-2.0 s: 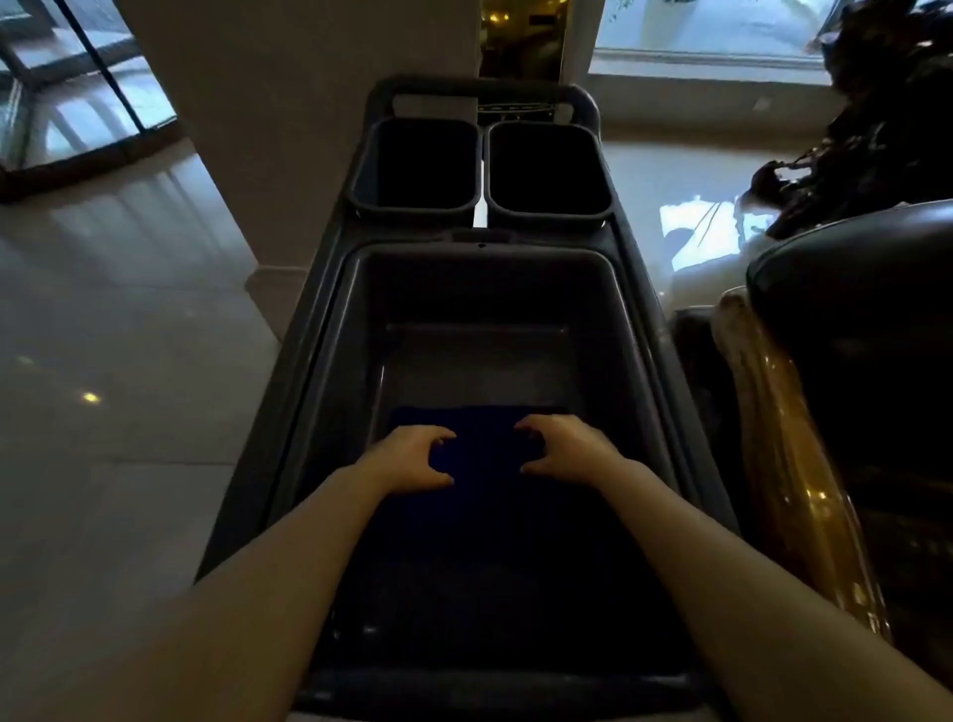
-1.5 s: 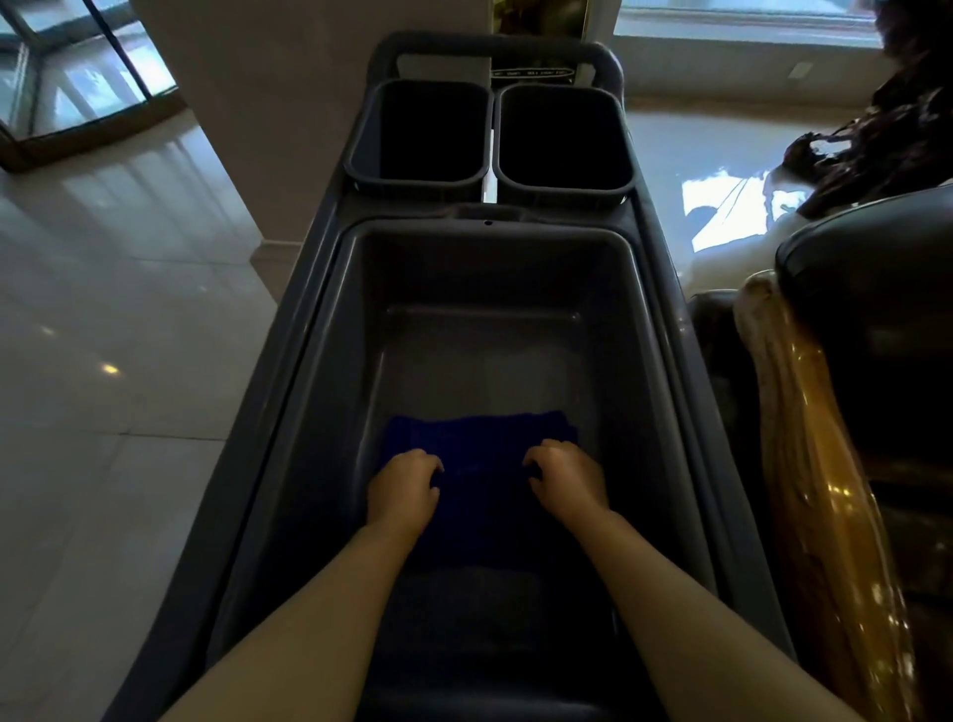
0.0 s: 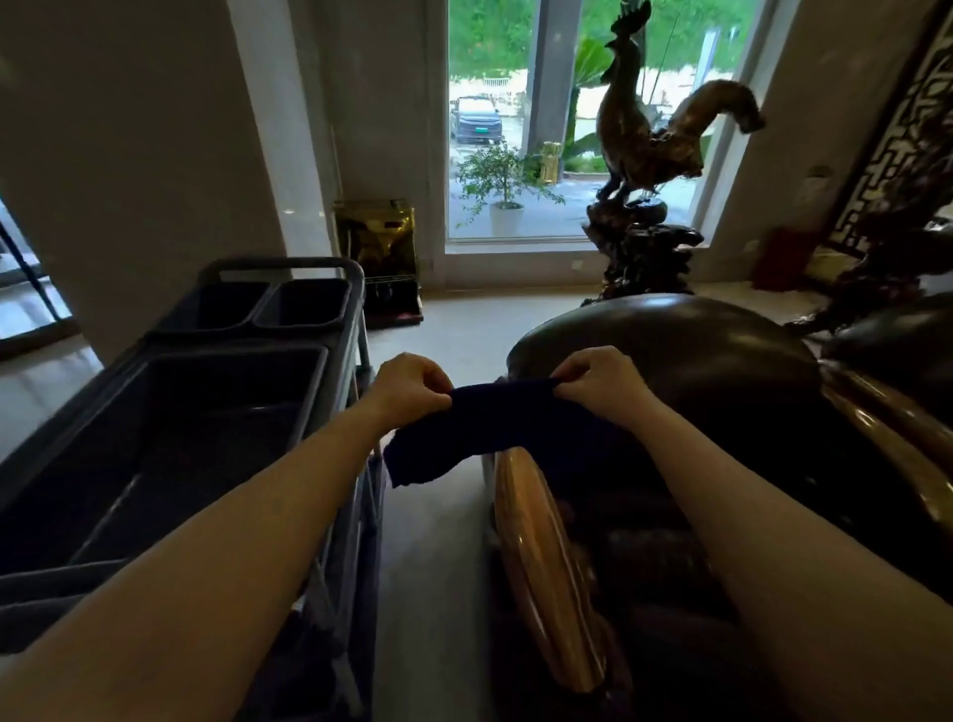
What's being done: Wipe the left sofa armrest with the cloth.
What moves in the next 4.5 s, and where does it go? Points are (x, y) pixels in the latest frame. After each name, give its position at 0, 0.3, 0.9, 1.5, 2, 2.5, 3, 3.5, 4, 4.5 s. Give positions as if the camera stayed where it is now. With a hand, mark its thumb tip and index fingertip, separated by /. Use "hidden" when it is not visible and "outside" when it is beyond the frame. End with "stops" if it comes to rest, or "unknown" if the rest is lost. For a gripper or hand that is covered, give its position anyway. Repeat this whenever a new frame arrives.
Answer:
blue cloth: (502, 420) (562, 437) (590, 499) (591, 624) (580, 650) (579, 644) (572, 624) (560, 585) (540, 520) (523, 467)
left hand: (442, 403)/(451, 397) (513, 423)/(518, 417) (549, 499)/(551, 494) (560, 634)/(562, 624) (559, 670)/(562, 656) (572, 645)/(543, 622) (564, 624)/(535, 603) (551, 583)/(524, 565) (533, 521)/(509, 504) (518, 464)/(498, 452)
right hand: (553, 392)/(546, 385) (606, 420)/(607, 414) (623, 497)/(621, 488) (617, 624)/(615, 610) (605, 658)/(602, 637) (589, 646)/(607, 619) (578, 619)/(594, 589) (562, 580)/(580, 554) (542, 516)/(559, 495) (523, 464)/(539, 444)

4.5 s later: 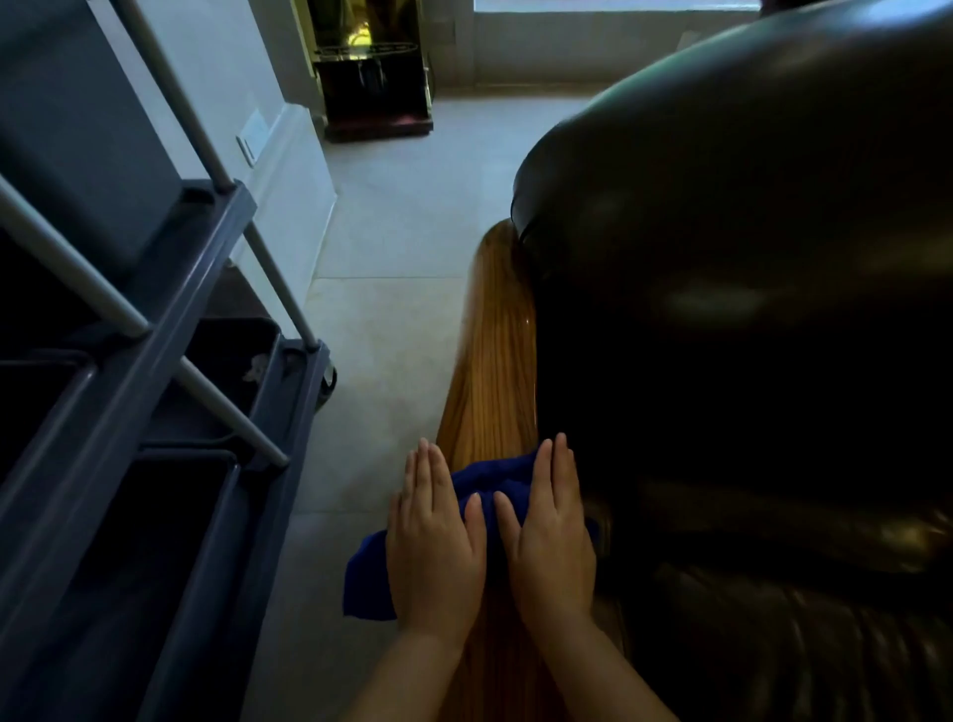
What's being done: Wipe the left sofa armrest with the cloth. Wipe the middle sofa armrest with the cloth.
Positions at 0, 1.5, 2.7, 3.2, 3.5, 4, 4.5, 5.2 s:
blue cloth: (490, 499) (488, 388) hidden hidden hidden hidden outside outside
left hand: (476, 486)/(433, 437) (447, 401)/(456, 386) unknown
right hand: (494, 487)/(546, 432) (519, 387)/(514, 381) unknown

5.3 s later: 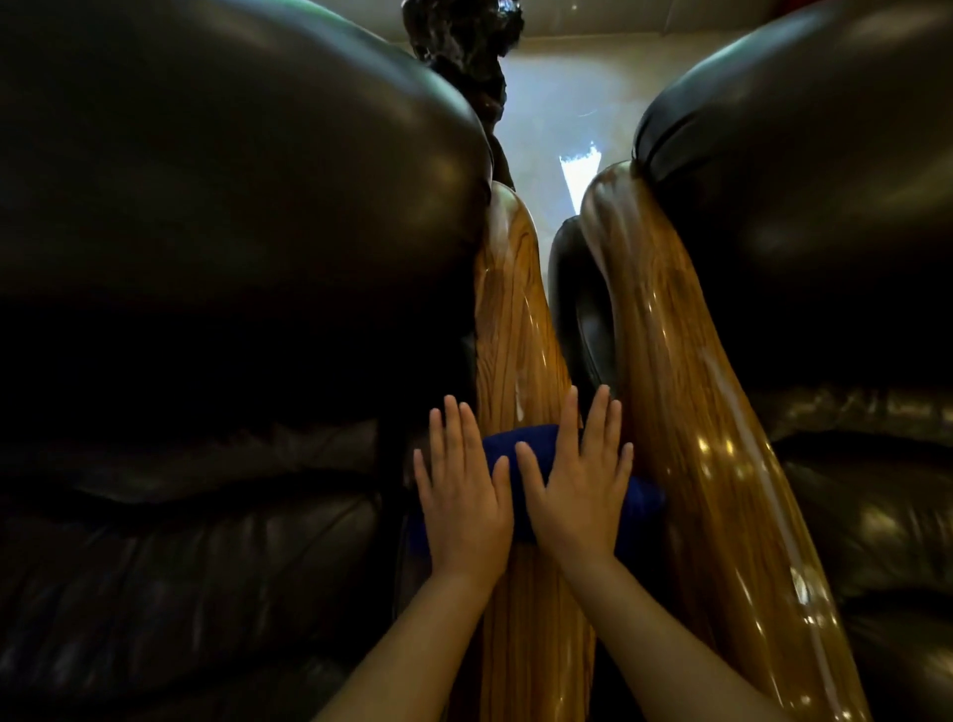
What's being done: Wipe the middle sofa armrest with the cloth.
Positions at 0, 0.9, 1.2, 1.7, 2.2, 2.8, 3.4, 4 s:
blue cloth: (515, 482) (515, 313) (511, 286) (520, 320) (560, 283) hidden outside outside
left hand: (498, 457)/(458, 405) (500, 287)/(484, 252) (498, 258)/(483, 223) (499, 298)/(500, 273) (513, 244)/(521, 249) unknown
right hand: (526, 442)/(579, 390) (509, 281)/(560, 253) (508, 254)/(556, 231) (537, 299)/(550, 268) (609, 247)/(600, 251) unknown

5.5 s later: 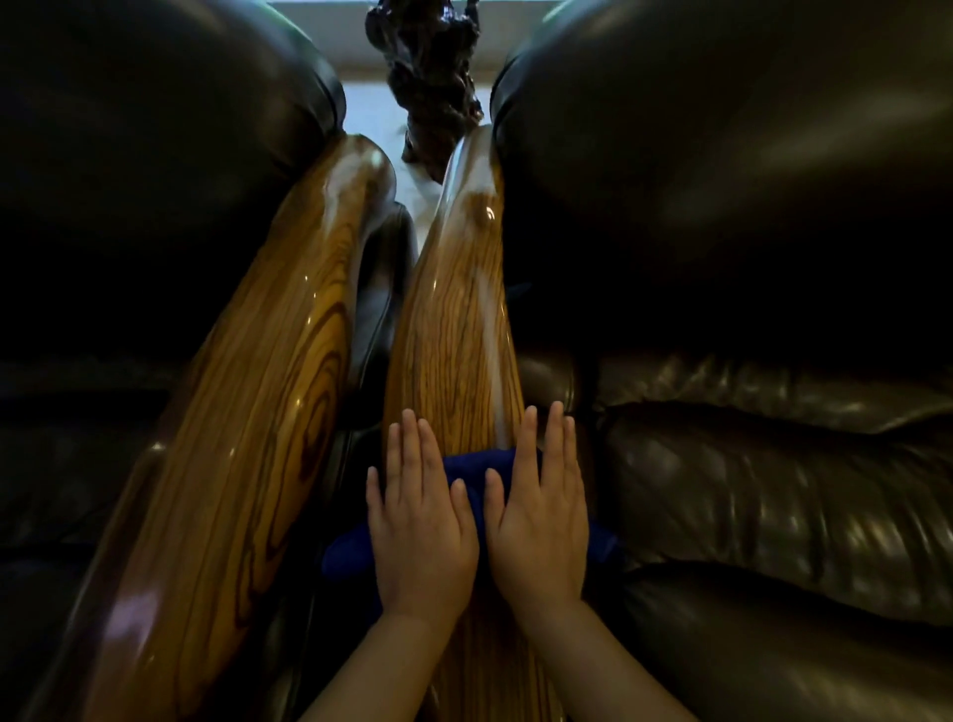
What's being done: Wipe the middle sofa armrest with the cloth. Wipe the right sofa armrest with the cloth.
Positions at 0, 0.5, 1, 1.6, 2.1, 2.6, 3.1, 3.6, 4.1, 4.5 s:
blue cloth: (476, 499) (465, 331) (470, 259) (466, 227) (467, 237) (519, 58) hidden hidden hidden hidden
left hand: (456, 474)/(422, 418) (446, 318)/(421, 274) (458, 235)/(439, 198) (431, 207)/(435, 182) (428, 227)/(439, 216) (437, 48)/(451, 13) unknown
right hand: (492, 465)/(532, 408) (475, 313)/(512, 270) (480, 237)/(515, 202) (498, 221)/(506, 183) (500, 230)/(498, 216) (614, 28)/outside unknown

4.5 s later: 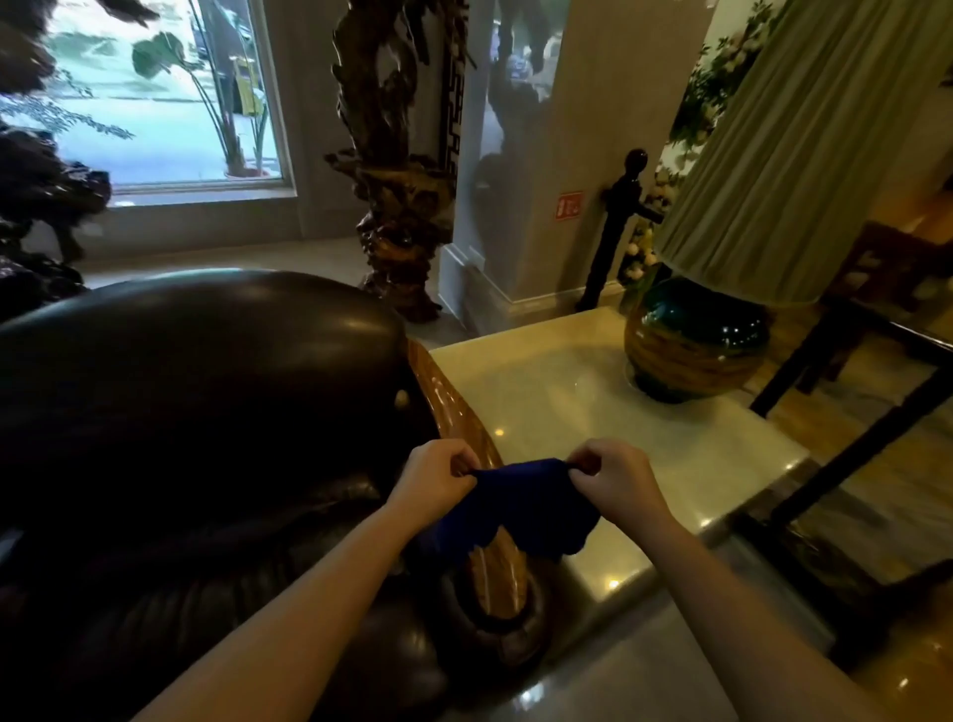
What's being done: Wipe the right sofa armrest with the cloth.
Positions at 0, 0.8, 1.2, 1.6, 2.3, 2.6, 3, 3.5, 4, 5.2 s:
blue cloth: (518, 503) (523, 600) (503, 591) (499, 582) (478, 497) (469, 455) (457, 426) (435, 378) (436, 383) (485, 309)
left hand: (473, 478)/(482, 470) (487, 591)/(495, 581) (472, 568)/(478, 561) (485, 581)/(471, 553) (475, 502)/(459, 480) (466, 462)/(451, 442) (453, 431)/(439, 412) (430, 378)/(417, 362) (420, 375)/(413, 358) (457, 294)/(462, 291)
right hand: (572, 472)/(564, 467) (547, 567)/(541, 562) (524, 551)/(520, 544) (510, 575)/(514, 544) (483, 497)/(488, 474) (474, 458)/(477, 438) (462, 432)/(464, 417) (437, 377)/(439, 361) (447, 376)/(438, 361) (502, 287)/(493, 282)

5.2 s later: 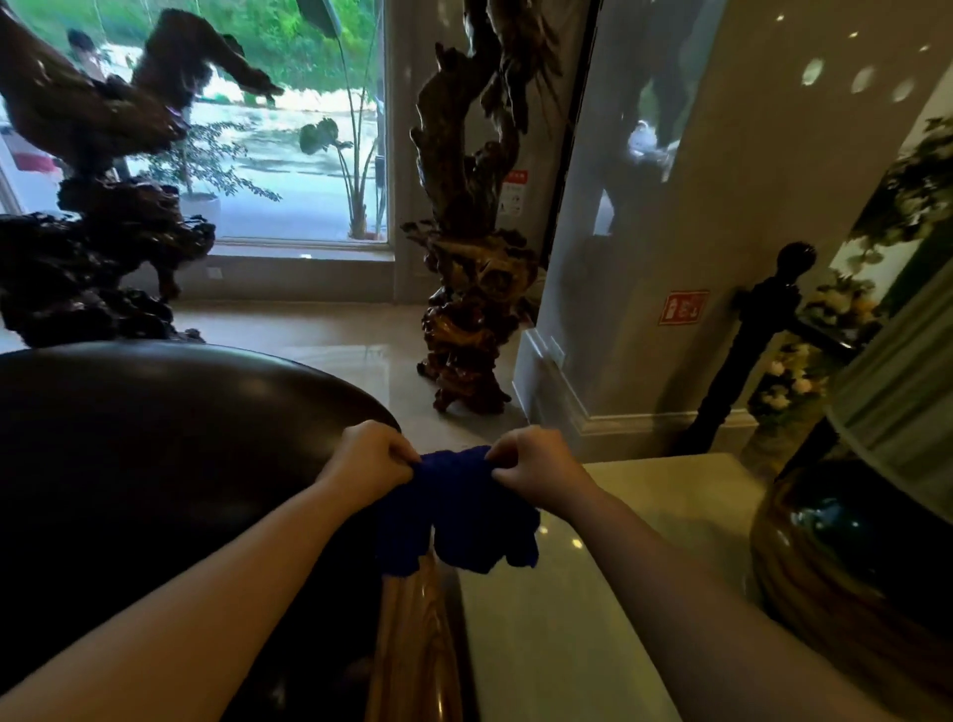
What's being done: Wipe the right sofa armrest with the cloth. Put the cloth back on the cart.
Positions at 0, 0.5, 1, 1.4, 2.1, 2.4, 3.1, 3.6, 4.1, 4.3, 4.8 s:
blue cloth: (454, 506) (283, 557) hidden hidden hidden hidden hidden hidden hidden hidden hidden
left hand: (408, 466)/(420, 461) (105, 472)/(149, 442) unknown
right hand: (495, 468)/(482, 453) (347, 452)/(325, 421) unknown

